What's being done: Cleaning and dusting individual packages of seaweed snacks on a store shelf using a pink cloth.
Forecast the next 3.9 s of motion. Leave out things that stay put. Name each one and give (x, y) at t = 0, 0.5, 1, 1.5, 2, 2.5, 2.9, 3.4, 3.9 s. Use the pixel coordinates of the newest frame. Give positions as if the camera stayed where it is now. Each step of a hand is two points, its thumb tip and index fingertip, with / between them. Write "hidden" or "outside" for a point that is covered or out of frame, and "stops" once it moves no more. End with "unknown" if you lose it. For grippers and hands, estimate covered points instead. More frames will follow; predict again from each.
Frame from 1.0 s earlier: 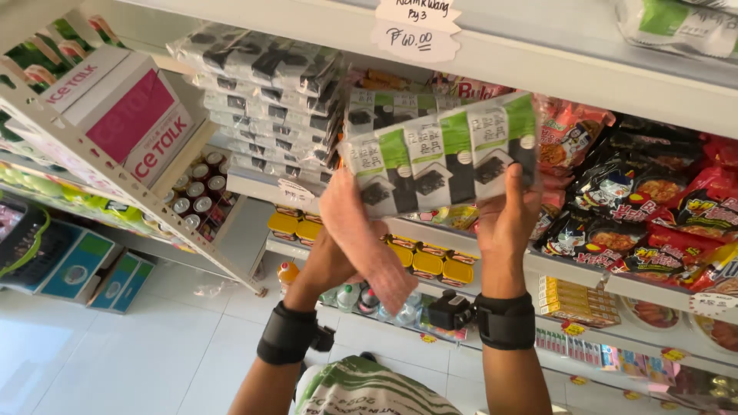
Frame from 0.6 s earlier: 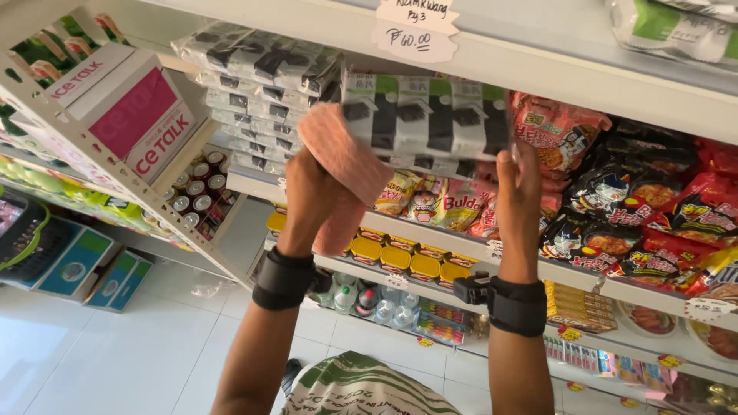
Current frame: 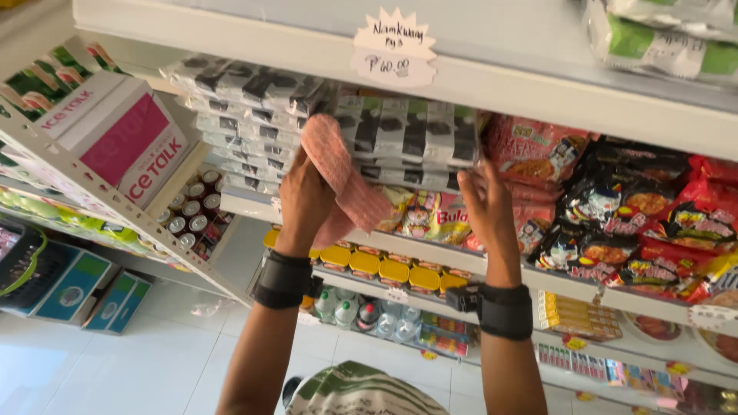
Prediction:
pink cloth: (340, 179) (339, 182) (322, 191) (298, 203) (276, 232) (280, 227) (309, 222) (322, 197) (419, 167)
left hand: (336, 169)/(330, 151) (336, 174)/(328, 151) (326, 182)/(313, 157) (301, 196)/(286, 168) (277, 226)/(272, 211) (287, 228)/(288, 205) (320, 218)/(313, 178) (348, 203)/(329, 157) (439, 169)/(427, 112)
right hand: (461, 178)/(469, 162) (461, 184)/(473, 165) (460, 188)/(482, 158) (460, 189)/(483, 162) (422, 211)/(452, 189) (407, 236)/(436, 215) (444, 218)/(478, 196) (481, 202)/(511, 174) (564, 166)/(571, 155)

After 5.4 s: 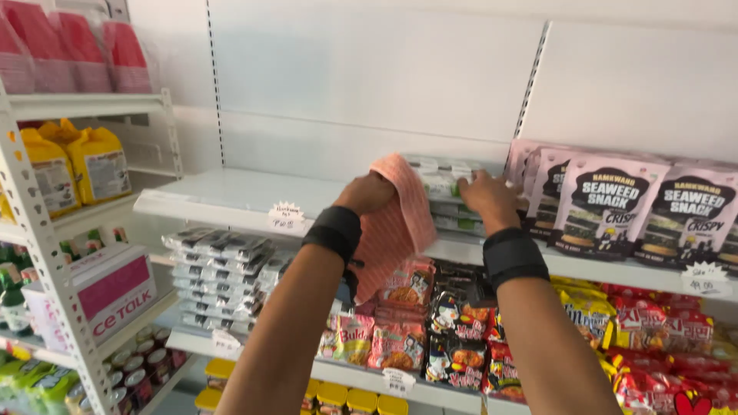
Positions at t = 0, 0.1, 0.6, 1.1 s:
pink cloth: (394, 225) (400, 221) (386, 221) (311, 201)
stack of green and white seaweed packs: (447, 194) (451, 196) (440, 188) (371, 177)
left hand: (392, 187)/(393, 182) (395, 189)/(395, 184) (384, 174)/(385, 168) (308, 154)/(311, 152)
right hand: (462, 175)/(485, 165) (469, 177)/(484, 171) (457, 176)/(475, 173) (377, 163)/(393, 164)

